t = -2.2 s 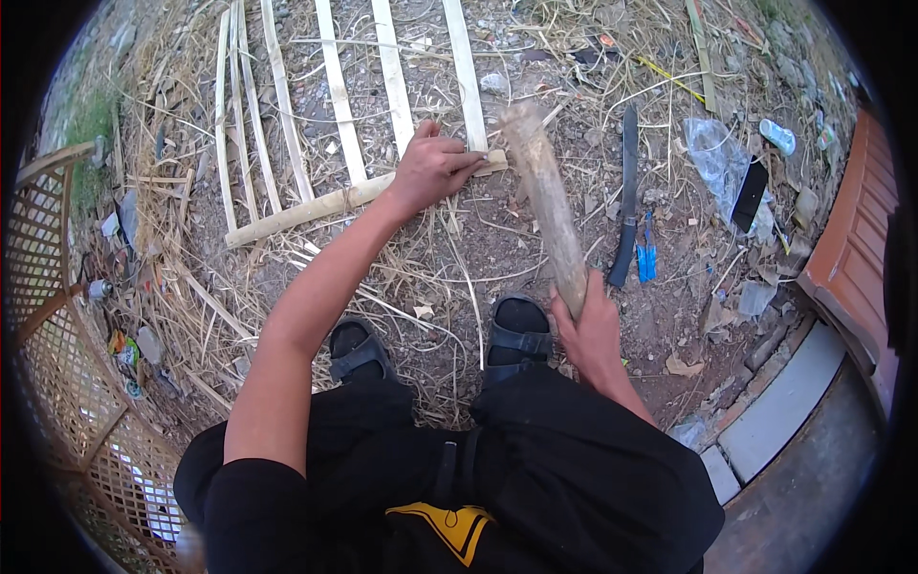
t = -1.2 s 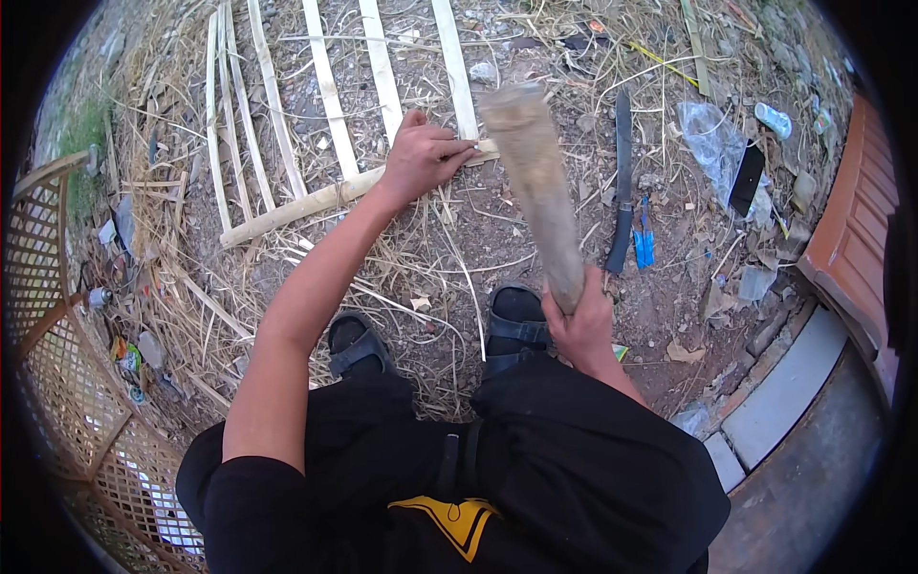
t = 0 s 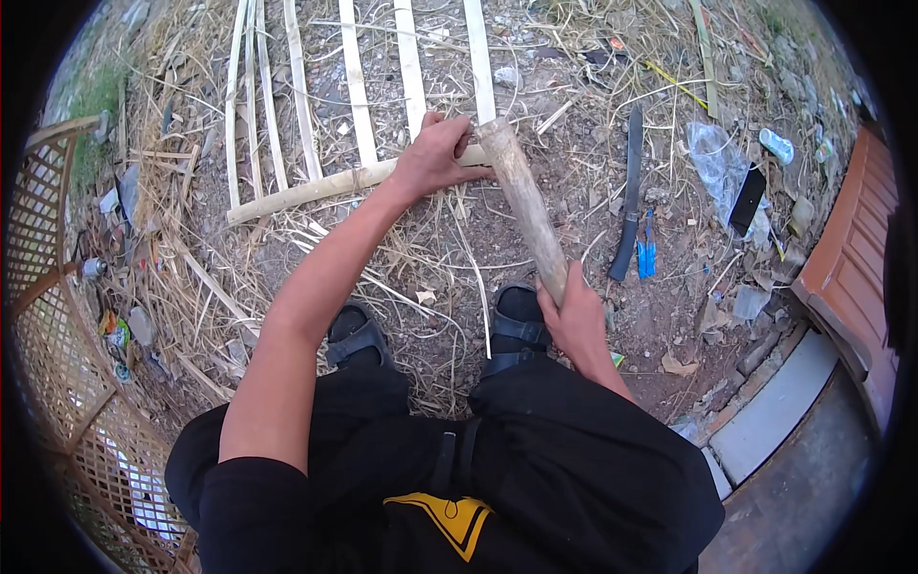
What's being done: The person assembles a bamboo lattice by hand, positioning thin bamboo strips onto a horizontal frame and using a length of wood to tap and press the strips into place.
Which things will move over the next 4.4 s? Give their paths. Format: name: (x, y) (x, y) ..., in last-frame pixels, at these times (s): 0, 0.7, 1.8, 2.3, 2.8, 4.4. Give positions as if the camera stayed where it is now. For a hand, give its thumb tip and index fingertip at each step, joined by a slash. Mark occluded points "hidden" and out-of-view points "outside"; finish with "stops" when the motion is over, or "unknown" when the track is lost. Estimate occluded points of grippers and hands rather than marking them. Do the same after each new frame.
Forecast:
thick wooden stick: (532, 220) (574, 185) (542, 216) (582, 178) (542, 220) (600, 220)
bamboo lattice of seven strips on a crossbar: (357, 86) (347, 98) (366, 91) (343, 99) (361, 87) (353, 73)
left hand: (485, 173)/(454, 146) (480, 178)/(447, 156) (488, 205)/(448, 176) (485, 207)/(449, 174) (487, 209)/(454, 175) (474, 179)/(464, 143)
right hand: (543, 283)/(567, 266) (559, 273)/(585, 263) (559, 275)/(584, 265) (571, 273)/(595, 266) (562, 275)/(586, 269) (576, 261)/(590, 256)

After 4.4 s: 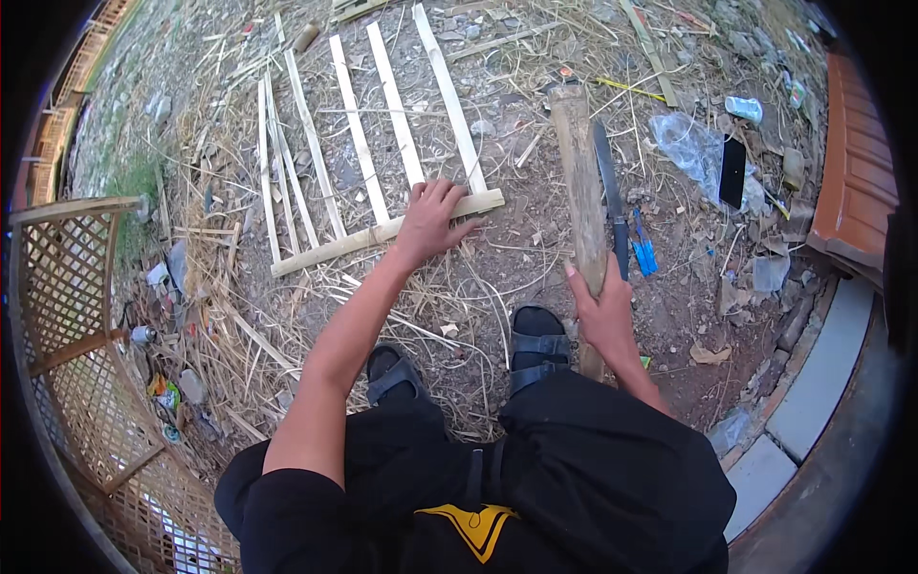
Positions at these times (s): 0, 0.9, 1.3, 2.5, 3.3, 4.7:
thick wooden stick: (587, 230) (593, 242) (593, 229) (647, 229) (625, 232) (592, 237)
bamboo lattice of seven strips on a crossbar: (361, 151) (331, 134) (239, 30) (265, 166) (377, 218) (373, 206)
left hand: (478, 223)/(463, 193) (438, 170)/(439, 130) outside (55, 234)/(73, 201) (262, 242)/(249, 249) (439, 223)/(426, 200)
right hand: (571, 269)/(588, 265) (577, 284)/(589, 289) (578, 275)/(589, 276) (621, 256)/(627, 260) (605, 268)/(611, 270) (578, 274)/(586, 280)

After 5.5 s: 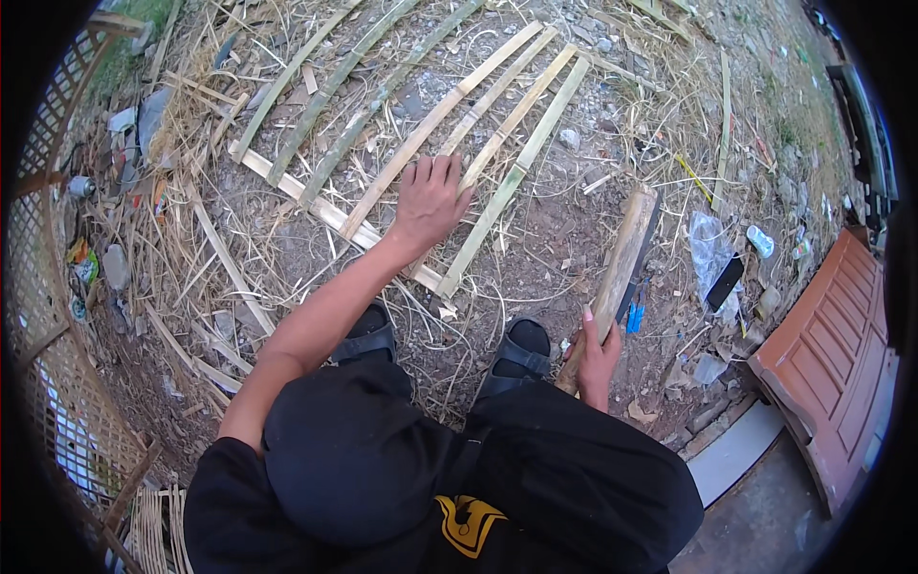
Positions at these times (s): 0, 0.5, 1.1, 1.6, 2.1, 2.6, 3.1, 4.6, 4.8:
thick wooden stick: (612, 284) (611, 282) (609, 278) (627, 252) (427, 157) (278, 118) (286, 112) (320, 146) (327, 143)
bamboo lattice of seven strips on a crossbar: (410, 146) (415, 143) (418, 137) (404, 146) (393, 133) stops
left hand: (471, 191)/(456, 157) (416, 157)/(431, 133) (413, 156)/(434, 127) (403, 156)/(401, 129) (341, 146)/(301, 130) (348, 149)/(305, 133) (350, 150)/(306, 129) (361, 164)/(327, 149) (360, 160)/(325, 143)
right hand: (588, 311)/(587, 318) (586, 310)/(586, 313) (583, 309)/(583, 312) (599, 299)/(608, 299) (483, 222)/(497, 163) (297, 142)/(312, 100) (306, 127)/(313, 99) (341, 171)/(345, 135) (361, 168)/(355, 128)

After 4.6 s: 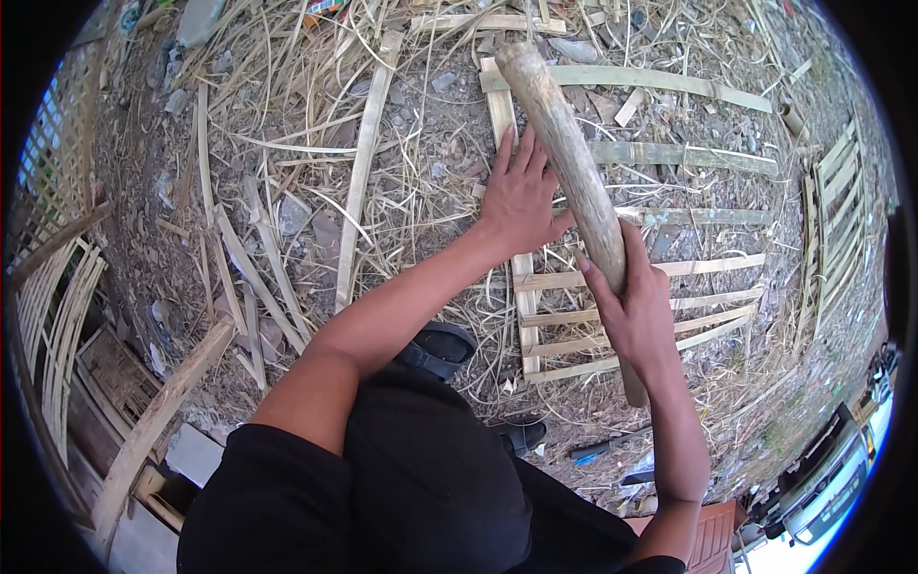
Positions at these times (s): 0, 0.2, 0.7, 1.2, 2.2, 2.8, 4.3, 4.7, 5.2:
thick wooden stick: (588, 201) (593, 202) (585, 206) (551, 174) (586, 214) (616, 169) (588, 161) (626, 142) (599, 160)
left hand: (569, 210)/(554, 153) (575, 213)/(561, 151) (570, 218)/(571, 144) (575, 214)/(573, 138) (573, 215)/(570, 140) (577, 207)/(564, 143) (582, 220)/(589, 182) (589, 213)/(597, 175) (589, 222)/(598, 181)
right hand: (587, 262)/(615, 223) (600, 279)/(628, 231) (597, 272)/(625, 229) (560, 233)/(585, 195) (585, 284)/(613, 244) (596, 269)/(632, 231) (613, 223)/(641, 207) (618, 201)/(639, 199) (607, 217)/(635, 217)

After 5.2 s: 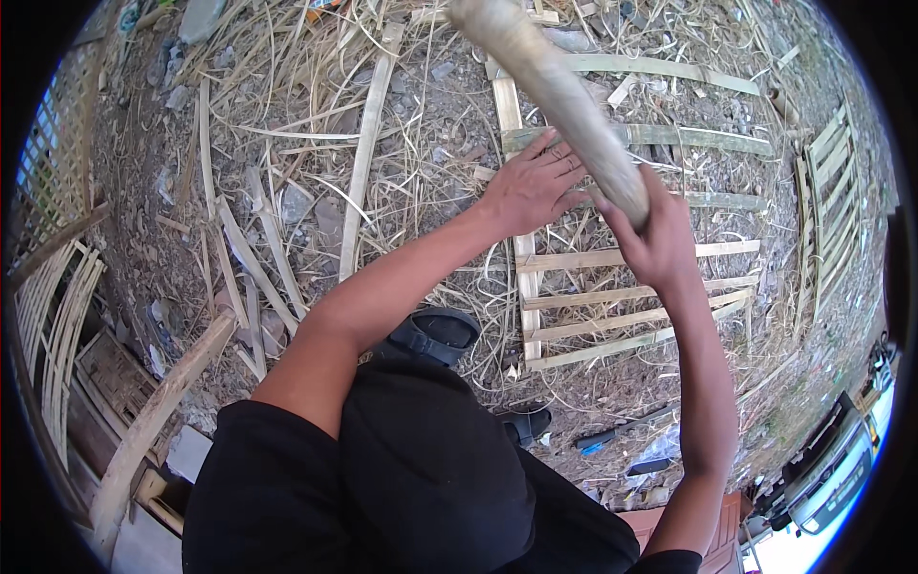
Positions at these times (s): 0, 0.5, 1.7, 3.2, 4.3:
thick wooden stick: (591, 141) (624, 139) (603, 434) (576, 405) (576, 396)
bamboo lattice of seven strips on a crossbar: (610, 244) (610, 244) (663, 291) (683, 332) (698, 366)
left hand: (584, 205)/(591, 166) (582, 195)/(587, 157) (560, 192)/(580, 163) (509, 343)/(558, 314) (529, 321)/(587, 320)
right hand: (601, 194)/(629, 194) (615, 190)/(640, 198) (586, 450)/(581, 449) (558, 417)/(563, 424) (558, 412)/(565, 415)

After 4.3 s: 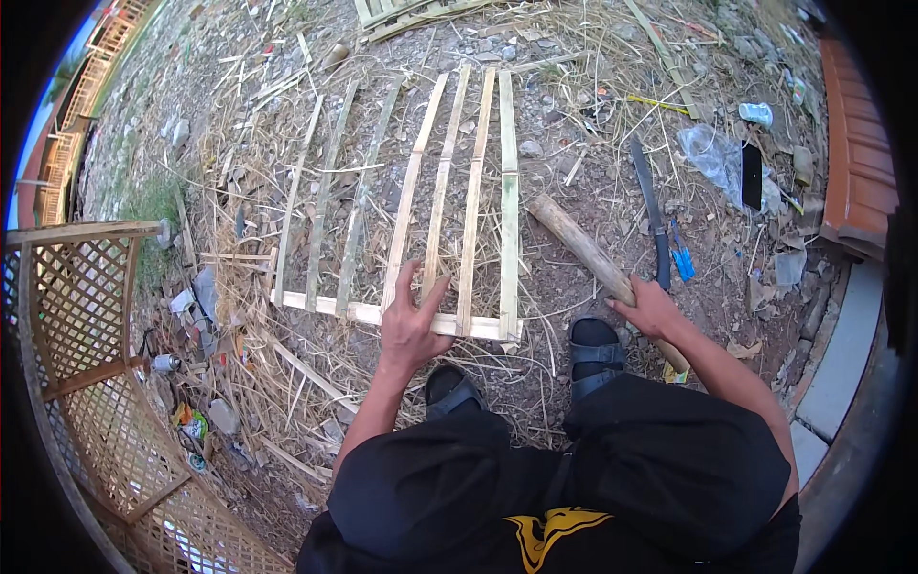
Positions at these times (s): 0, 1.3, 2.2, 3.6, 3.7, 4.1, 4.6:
thick wooden stick: (605, 276) (678, 253) (658, 255) (660, 260) (663, 260) stops
bamboo lattice of seven strips on a crossbar: (407, 201) (436, 202) (346, 138) (491, 121) (513, 109) (487, 54) (467, 49)
left hand: (444, 322)/(443, 276) (499, 316)/(487, 262) (380, 188)/(327, 155) outside outside outside (268, 10)/(296, 36)
right hand: (612, 303)/(632, 291) (668, 250)/(681, 262) (642, 264)/(661, 267) (646, 280)/(660, 281) (643, 277)/(657, 278) (658, 235)/(666, 245) (670, 192)/(682, 190)

